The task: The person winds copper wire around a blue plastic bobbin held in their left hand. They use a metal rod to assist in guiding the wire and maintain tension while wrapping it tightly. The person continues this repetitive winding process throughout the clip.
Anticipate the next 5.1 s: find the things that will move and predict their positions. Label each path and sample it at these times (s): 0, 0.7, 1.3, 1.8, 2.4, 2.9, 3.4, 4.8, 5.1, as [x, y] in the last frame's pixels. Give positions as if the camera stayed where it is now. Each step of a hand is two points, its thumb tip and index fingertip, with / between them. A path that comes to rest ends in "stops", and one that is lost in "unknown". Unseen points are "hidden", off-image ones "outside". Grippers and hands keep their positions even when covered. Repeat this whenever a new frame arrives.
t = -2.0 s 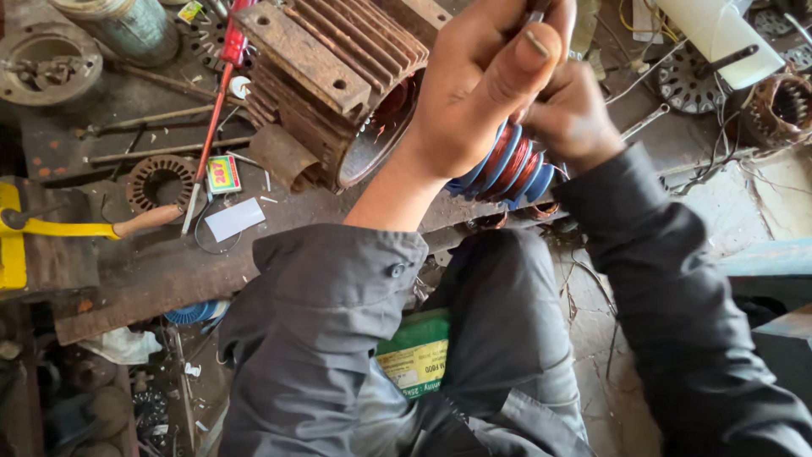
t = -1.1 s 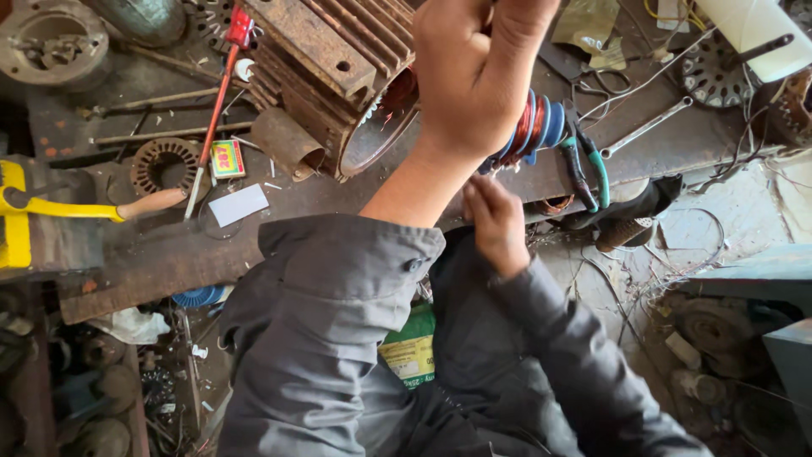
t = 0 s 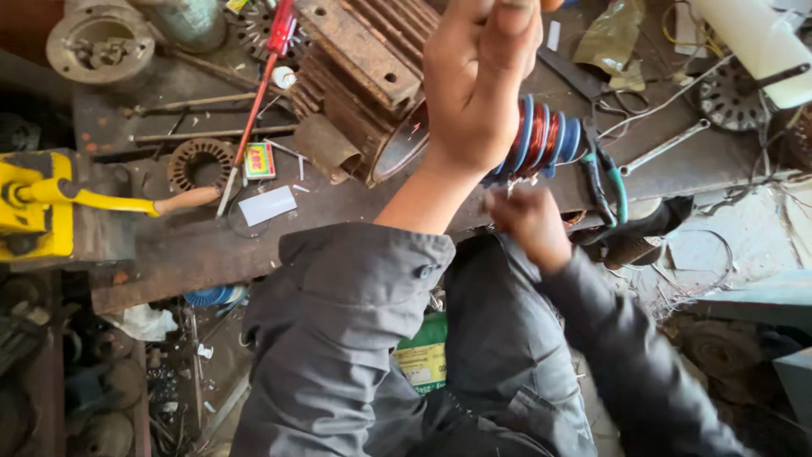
blue plastic bobbin with copper coils and metal bar handle: [533, 140] [581, 169] [576, 175] [581, 144] [576, 159] [571, 171] [566, 177] [609, 199] [600, 193]
left hand: [517, 18]/[541, 24] [602, 90]/[613, 44] [597, 98]/[618, 45] [583, 79]/[578, 29] [625, 99]/[610, 29] [585, 101]/[606, 67] [584, 99]/[597, 96] [624, 145]/[621, 91] [588, 121]/[607, 73]
right hand: [487, 210]/[485, 211] [522, 146]/[511, 117] [539, 75]/[548, 64] [588, 242]/[595, 243] [516, 270]/[514, 259] [509, 186]/[509, 155] [570, 91]/[574, 87] [659, 128]/[657, 129] [549, 130]/[547, 120]

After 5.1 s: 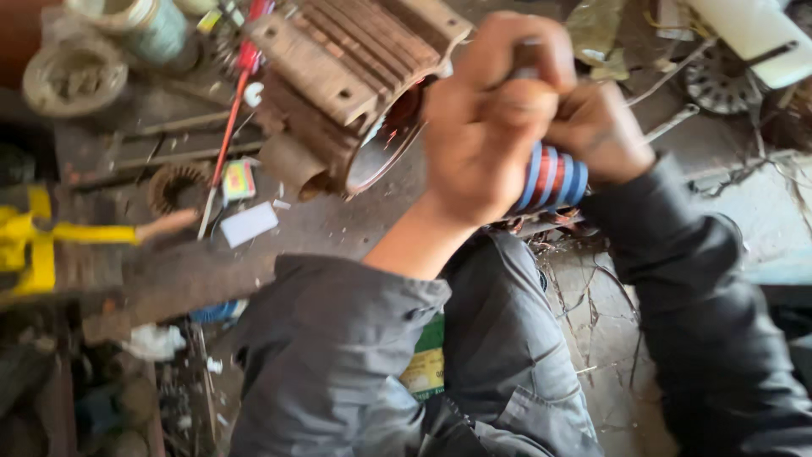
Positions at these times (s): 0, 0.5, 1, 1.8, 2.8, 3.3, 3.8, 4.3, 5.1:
blue plastic bobbin with copper coils and metal bar handle: [546, 178] [519, 160] [555, 155] [562, 176] [549, 179] [563, 174] [553, 184] [580, 219] [557, 198]
left hand: [518, 109]/[546, 60] [458, 46]/[497, 47] [527, 80]/[535, 48] [556, 115]/[555, 80] [543, 113]/[550, 82] [565, 134]/[549, 83] [552, 136]/[553, 73] [582, 177]/[582, 122] [608, 202]/[608, 127]
right hand: [518, 120]/[515, 111] [510, 159]/[498, 151] [486, 298]/[483, 287] [499, 218]/[502, 194] [515, 152]/[493, 132] [586, 241]/[576, 238] [498, 252]/[497, 244] [519, 144]/[518, 113] [549, 113]/[547, 124]

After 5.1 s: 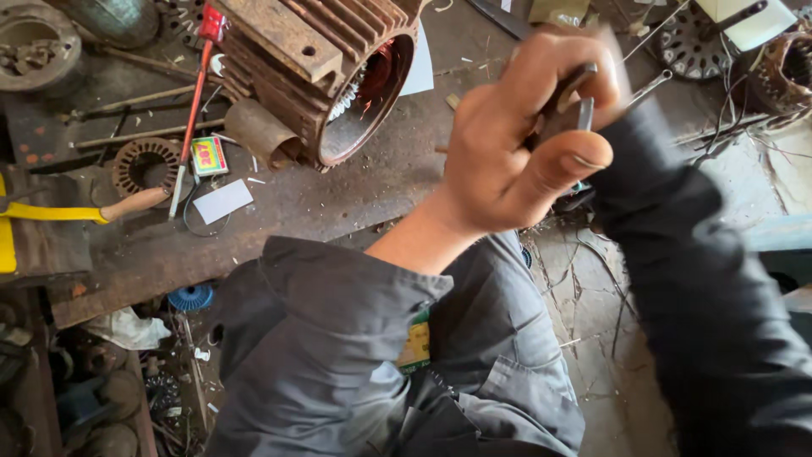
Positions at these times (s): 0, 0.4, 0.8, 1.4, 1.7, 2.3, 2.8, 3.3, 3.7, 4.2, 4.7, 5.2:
blue plastic bobbin with copper coils and metal bar handle: [537, 149] [525, 139] [500, 129] [545, 151] [523, 150] [532, 140] [512, 119] [542, 143] [541, 123] [543, 152] [538, 135] [511, 150]
strand of copper wire: hidden hidden hidden hidden hidden hidden [476, 221] hidden hidden hidden hidden [539, 128]
left hand: [586, 146]/[587, 74] [507, 77]/[527, 37] [462, 50]/[479, 63] [541, 97]/[520, 20] [510, 88]/[517, 23] [518, 98]/[519, 30] [488, 56]/[473, 0] [526, 100]/[542, 4] [513, 91]/outside [537, 107]/[565, 15] [580, 105]/[536, 43] [512, 110]/[488, 88]
right hand: [532, 76]/[530, 88] [475, 221]/[472, 222] [476, 212]/[474, 195] [546, 96]/[548, 106] [501, 116]/[493, 90] [557, 106]/[557, 98] [486, 249]/[480, 238] [528, 99]/[503, 74] [540, 257]/[534, 245] [495, 162]/[490, 145] [479, 192]/[479, 209] [510, 216]/[510, 164]

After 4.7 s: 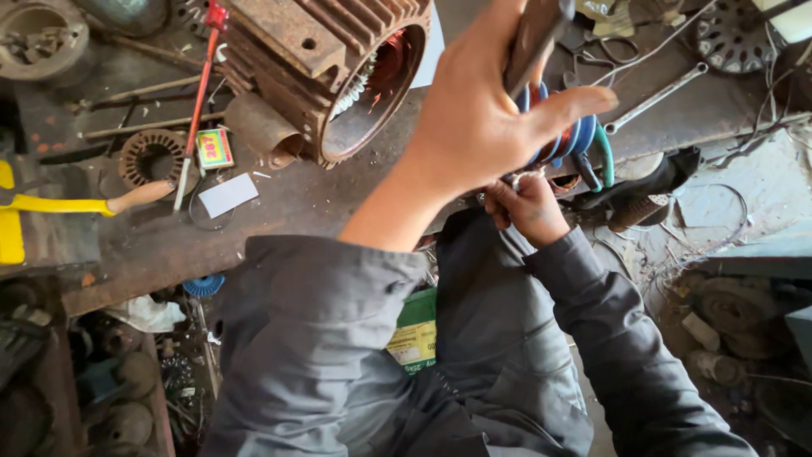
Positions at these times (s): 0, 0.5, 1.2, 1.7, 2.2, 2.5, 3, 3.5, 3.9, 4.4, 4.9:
blue plastic bobbin with copper coils and metal bar handle: [554, 135] [525, 151] [489, 170] [495, 176] [502, 171] [503, 156] [494, 130] [525, 145] [544, 179] [507, 155] [537, 138]
strand of copper wire: hidden [556, 123] [551, 156] [519, 166] hidden hidden hidden hidden hidden hidden hidden
left hand: [603, 103]/[557, 31] [527, 107]/[501, 82] [488, 136]/[457, 114] [499, 148]/[473, 132] [513, 115]/[482, 122] [516, 81]/[492, 80] outside [506, 86]/[507, 34] [576, 98]/[553, 44] [515, 61]/[519, 16] [541, 50]/[511, 3]
right hand: [490, 185]/[489, 203] [521, 217]/[524, 160] [572, 240]/[587, 179] [524, 154]/[521, 148] [492, 166]/[483, 148] [486, 170]/[488, 150] [481, 161]/[479, 159] [560, 267]/[561, 263] [624, 81]/[611, 84] [529, 128]/[513, 120] [488, 210]/[487, 210]

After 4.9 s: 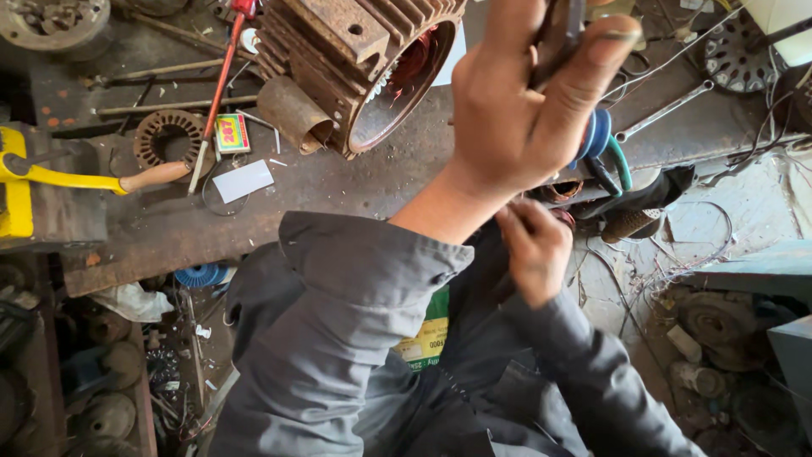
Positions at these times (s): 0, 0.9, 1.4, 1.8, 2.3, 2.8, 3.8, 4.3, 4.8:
blue plastic bobbin with copper coils and metal bar handle: [593, 135] [564, 131] [568, 136] [571, 136] [580, 130] [575, 101] [572, 113] [575, 103] [586, 104]
strand of copper wire: hidden hidden [581, 23] hidden hidden hidden [512, 282] [500, 283] [493, 280]
left hand: [611, 43]/outside [583, 78]/[556, 16] [586, 76]/[578, 7] [582, 82]/[570, 12] [605, 61]/[575, 19] [586, 118]/[555, 4] [585, 137]/[551, 13] [588, 123]/[558, 48] [597, 118]/[556, 49]
right hand: [505, 211]/[503, 212] [504, 229]/[498, 199] [563, 118]/[580, 82] [603, 91]/[634, 24] [651, 29]/[628, 26] [697, 183]/[676, 166] [510, 184]/[503, 183] [504, 185]/[510, 151] [502, 190]/[501, 161]

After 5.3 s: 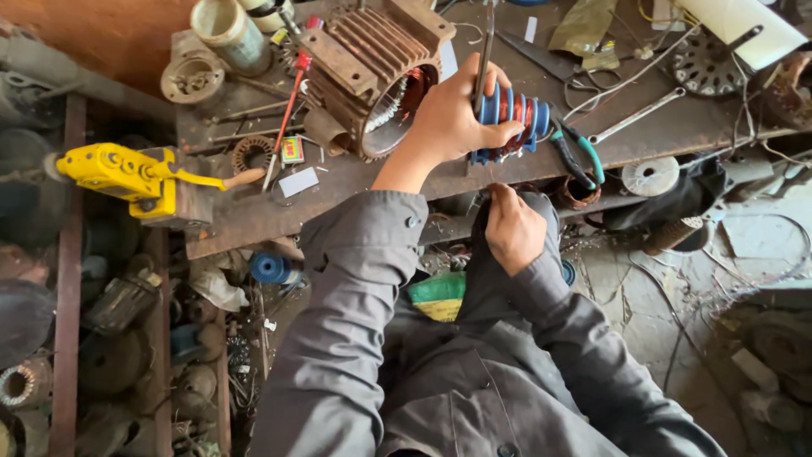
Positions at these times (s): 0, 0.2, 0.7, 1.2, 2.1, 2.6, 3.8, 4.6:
blue plastic bobbin with copper coils and metal bar handle: [510, 119] [512, 117] [501, 107] [498, 92] [484, 124] [476, 213] stops
strand of copper wire: [482, 246] [478, 244] [476, 239] [474, 234] [511, 245] [473, 231] [492, 215] [495, 203]
left hand: [518, 126]/[485, 91] [518, 133]/[487, 97] [507, 123]/[479, 88] [509, 112]/[484, 71] [484, 148]/[464, 105] [472, 257]/[432, 237] [472, 238]/[437, 236] [471, 243]/[432, 240]
right hand: [496, 197]/[495, 185] [504, 191]/[499, 182] [492, 205]/[489, 177] [495, 215]/[490, 200] [500, 152]/[485, 146] [475, 215]/[467, 212] [506, 199]/[498, 202] [499, 213]/[511, 176]

